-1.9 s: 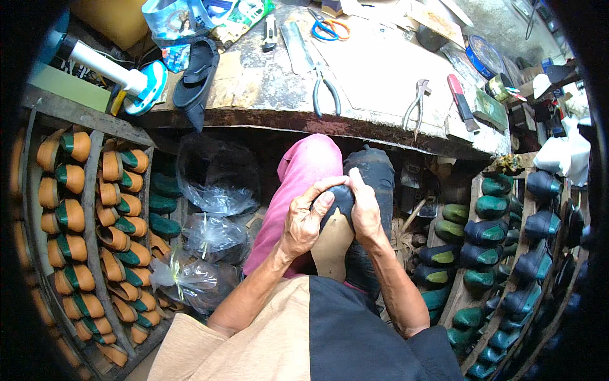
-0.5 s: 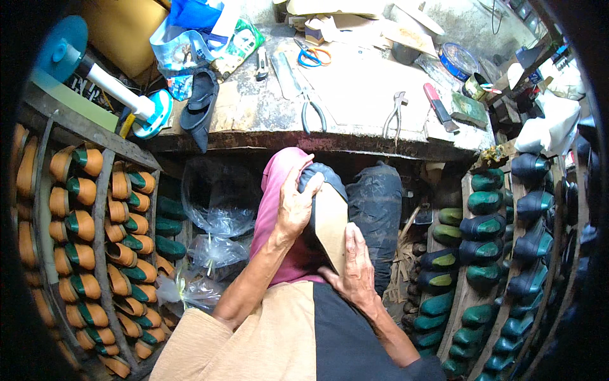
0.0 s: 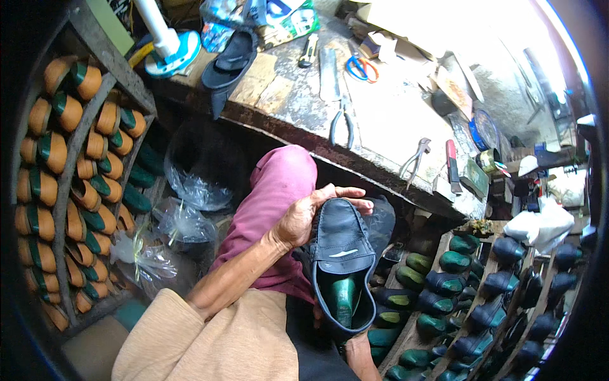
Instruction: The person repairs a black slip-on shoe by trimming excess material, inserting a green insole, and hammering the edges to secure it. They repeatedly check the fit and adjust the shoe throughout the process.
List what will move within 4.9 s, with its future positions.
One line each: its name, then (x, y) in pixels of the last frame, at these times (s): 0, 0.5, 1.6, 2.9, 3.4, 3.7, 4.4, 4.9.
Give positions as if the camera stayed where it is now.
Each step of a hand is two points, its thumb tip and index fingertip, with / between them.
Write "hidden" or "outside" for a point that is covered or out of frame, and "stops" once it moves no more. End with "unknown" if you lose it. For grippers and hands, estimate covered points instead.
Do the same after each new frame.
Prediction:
black slip-on shoe on green last: (342, 267) (331, 251) (344, 295) (345, 242) (342, 235) (342, 235) (340, 233) (343, 239)
metal shoehorn: (329, 74) (329, 74) (329, 74) (329, 74) (328, 64) (361, 81) (397, 261) (390, 262)
left hand: (331, 181)/(363, 194) (332, 181)/(347, 185) (341, 264)/(375, 260) (323, 164)/(321, 171) (333, 86)/(318, 77) (352, 91)/(353, 95) (324, 224)/(315, 228) (342, 223)/(346, 218)
right hand: (366, 296)/(342, 287) (382, 300)/(359, 290) (323, 298)/(363, 300) (391, 226)/(345, 239) (375, 267)/(338, 261) (412, 264)/(398, 252) (391, 279)/(411, 247) (395, 291)/(410, 245)

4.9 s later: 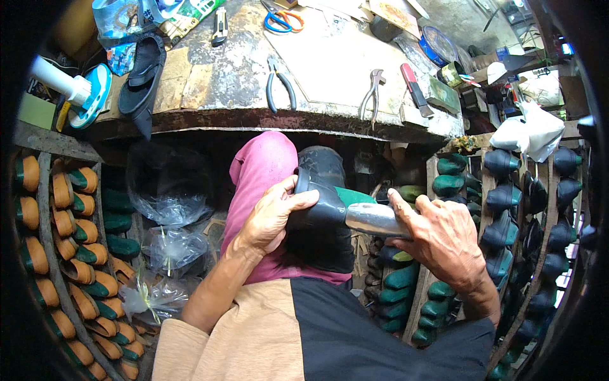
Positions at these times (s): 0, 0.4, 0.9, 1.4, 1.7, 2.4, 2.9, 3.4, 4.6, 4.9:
black slip-on shoe on green last: (324, 205) (311, 201) (323, 208) (324, 220) (326, 226) (328, 241) (317, 237) (291, 219) (298, 201) (300, 198)
metal shoehorn: (379, 220) (342, 217) (358, 220) (380, 220) (377, 213) (350, 210) (346, 211) (379, 222) (246, 66) (246, 66)
left hand: (314, 193)/(317, 184) (296, 203)/(304, 184) (307, 203)/(302, 202) (380, 200)/(364, 200) (377, 224)/(357, 202) (364, 227)/(340, 219) (365, 230)/(337, 222) (323, 180)/(310, 204) (299, 205)/(276, 150) (317, 195)/(300, 167)
right hand: (396, 244)/(396, 192) (363, 240)/(363, 191) (358, 233)/(370, 210) (385, 203)/(381, 198) (379, 197)/(373, 191) (352, 203)/(337, 194) (342, 203)/(333, 193) (381, 215)/(369, 224) (332, 187)/(318, 167) (311, 213)/(322, 181)

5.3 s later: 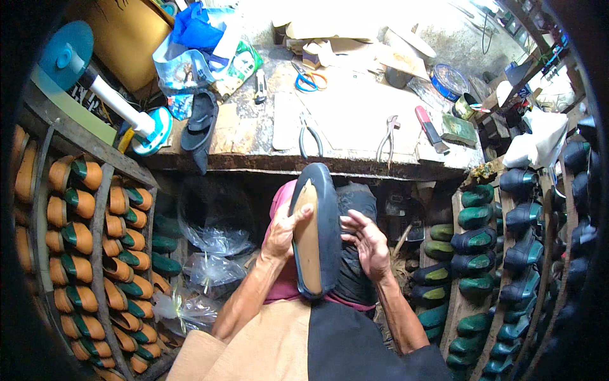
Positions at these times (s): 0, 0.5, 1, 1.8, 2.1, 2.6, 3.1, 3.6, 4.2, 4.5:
black slip-on shoe on green last: (315, 231) (322, 232) (328, 231) (313, 245) (326, 246) (323, 231) (323, 232) (328, 231) (336, 235) (335, 234)
red-handled knife: (430, 130) (430, 130) (430, 130) (430, 130) (430, 130) (430, 130) (430, 127) (434, 146) (397, 216) (396, 215)
left hand: (311, 208)/(317, 189) (302, 207)/(323, 203) (306, 208)/(321, 203) (292, 191)/(303, 184) (321, 216)/(326, 194) (333, 210)/(330, 187) (324, 200)/(329, 187) (345, 206)/(342, 188) (356, 222)/(350, 197) (355, 221)/(349, 197)
right hand: (363, 231)/(346, 215) (349, 233)/(347, 215) (340, 240)/(349, 217) (332, 233)/(317, 243) (349, 225)/(326, 224) (401, 160)/(404, 150) (431, 133)/(436, 130) (428, 151)/(425, 135) (399, 214)/(384, 215) (398, 211)/(383, 213)

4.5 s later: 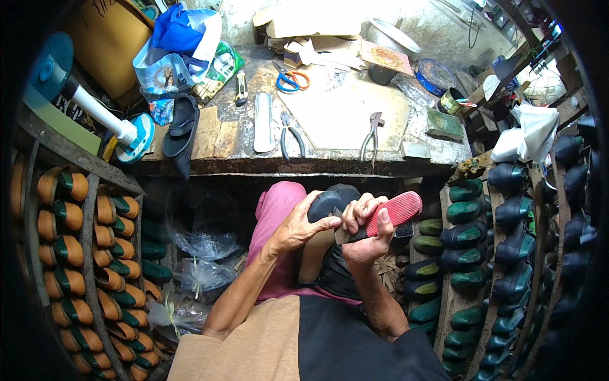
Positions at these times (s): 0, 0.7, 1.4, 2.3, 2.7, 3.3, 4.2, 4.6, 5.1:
black slip-on shoe on green last: (321, 236) (316, 239) (308, 239) (323, 234) (313, 235) (315, 234) (317, 230) (312, 230) (310, 226)
red-handled knife: (381, 216) (365, 222) (414, 125) (419, 133) stops
left hand: (340, 222)/(333, 198) (318, 199)/(328, 198) (310, 207)/(316, 208) (305, 197)/(324, 196) (299, 202)/(314, 200) (300, 200)/(317, 198) (303, 211)/(317, 215) (303, 216)/(307, 216) (296, 218)/(308, 227)
right hand: (383, 211)/(368, 214) (354, 213)/(351, 221) (408, 130)/(420, 123) (342, 214)/(327, 214) (334, 216)/(324, 213) (333, 215)/(323, 216) (335, 200)/(323, 204) (329, 198)/(319, 201) (325, 188)/(310, 192)

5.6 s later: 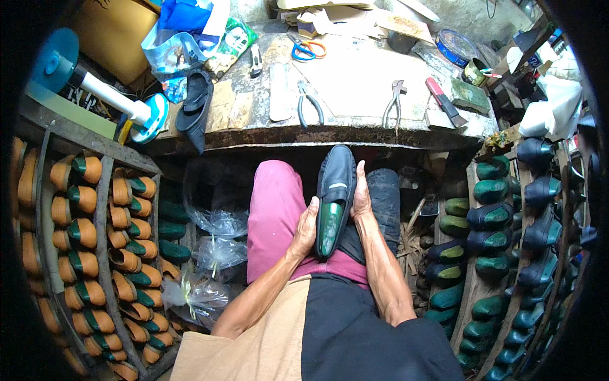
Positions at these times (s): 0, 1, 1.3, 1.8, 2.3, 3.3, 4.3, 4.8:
black slip-on shoe on green last: (334, 200) (332, 207) (325, 207) (318, 223) (340, 205) (337, 216) (333, 214) (331, 183)
left hand: (312, 198)/(329, 203) (333, 216)/(327, 207) (327, 217)/(320, 209) (271, 174)/(312, 162) (353, 219)/(344, 193) (352, 222)/(352, 216) (343, 201)/(338, 200) (342, 127)/(354, 132)
right hand: (362, 162)/(336, 162) (338, 210)/(348, 184) (319, 243)/(347, 195) (357, 226)/(312, 217) (361, 152)/(331, 153) (354, 164)/(327, 184) (347, 210)/(322, 191) (440, 109)/(449, 101)

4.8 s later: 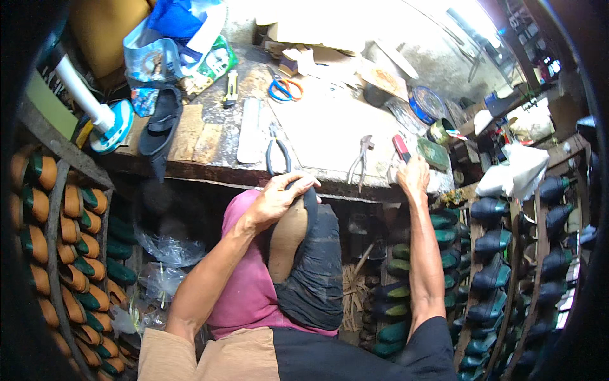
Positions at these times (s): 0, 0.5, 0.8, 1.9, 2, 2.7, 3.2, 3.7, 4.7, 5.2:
black slip-on shoe on green last: (293, 233) (294, 230) (300, 233) (300, 237) (300, 235) (302, 234) (302, 234) (301, 236) (307, 268) (295, 261)
red-handled knife: (405, 155) (413, 154) (366, 199) (346, 204) (344, 216) (376, 229) (369, 217) (404, 207) (409, 155) (409, 155)
left hand: (310, 181)/(321, 186) (294, 155)/(319, 187) (296, 155)/(324, 188) (297, 158)/(327, 192) (297, 157)/(326, 191) (296, 158)/(326, 191) (294, 162)/(325, 190) (309, 179)/(324, 195) (325, 290)/(335, 271) (320, 261)/(317, 249)
right hand: (402, 164)/(411, 157) (403, 154)/(407, 145) (382, 191)/(355, 192) (336, 217)/(324, 217) (331, 228)/(322, 223) (370, 222)/(356, 218) (357, 205)/(349, 206) (391, 195)/(390, 198) (293, 284)/(292, 237) (289, 274)/(291, 232)

